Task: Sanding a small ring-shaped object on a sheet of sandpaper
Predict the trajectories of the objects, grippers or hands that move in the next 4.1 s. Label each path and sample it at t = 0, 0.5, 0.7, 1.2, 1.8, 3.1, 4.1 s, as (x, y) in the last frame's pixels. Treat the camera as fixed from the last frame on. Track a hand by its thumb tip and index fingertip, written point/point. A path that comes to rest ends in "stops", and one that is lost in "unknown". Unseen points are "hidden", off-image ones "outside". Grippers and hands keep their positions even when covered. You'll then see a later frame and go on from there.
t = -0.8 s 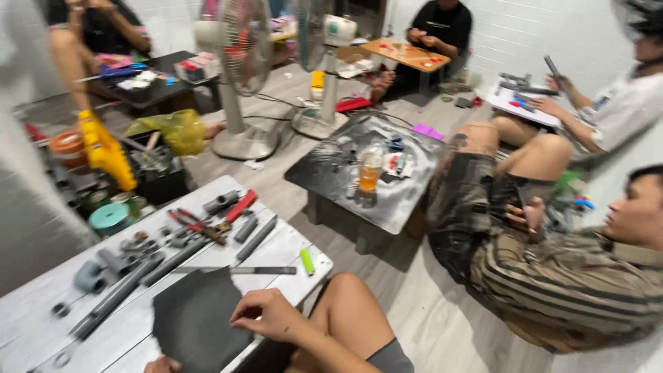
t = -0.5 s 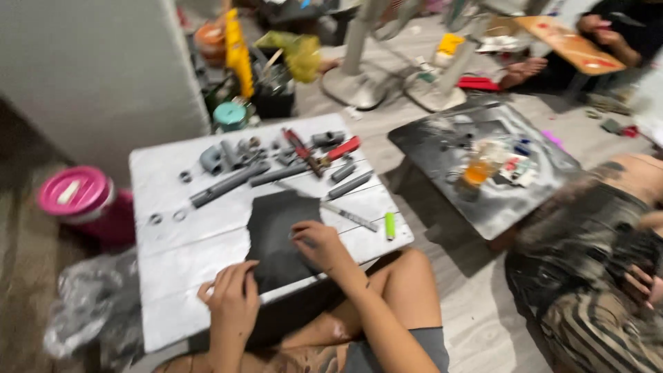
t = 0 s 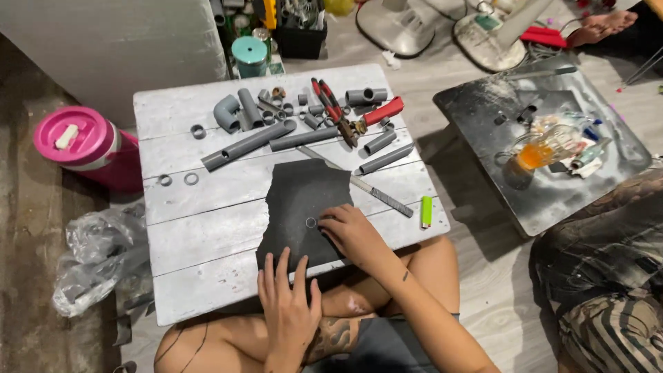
small gray plastic ring: (311, 223) (313, 224) hidden hidden hidden (315, 239) hidden
left hand: (312, 282)/(307, 260) (308, 279)/(308, 260) (308, 279)/(309, 261) (313, 285)/(311, 264) (310, 287)/(310, 266) (303, 272)/(309, 255) (299, 269)/(309, 254)
right hand: (323, 229)/(318, 225) (327, 226)/(315, 224) (322, 226)/(310, 221) (332, 236)/(327, 236) (332, 218)/(326, 220) (329, 252)/(321, 240) (304, 213)/(297, 208)

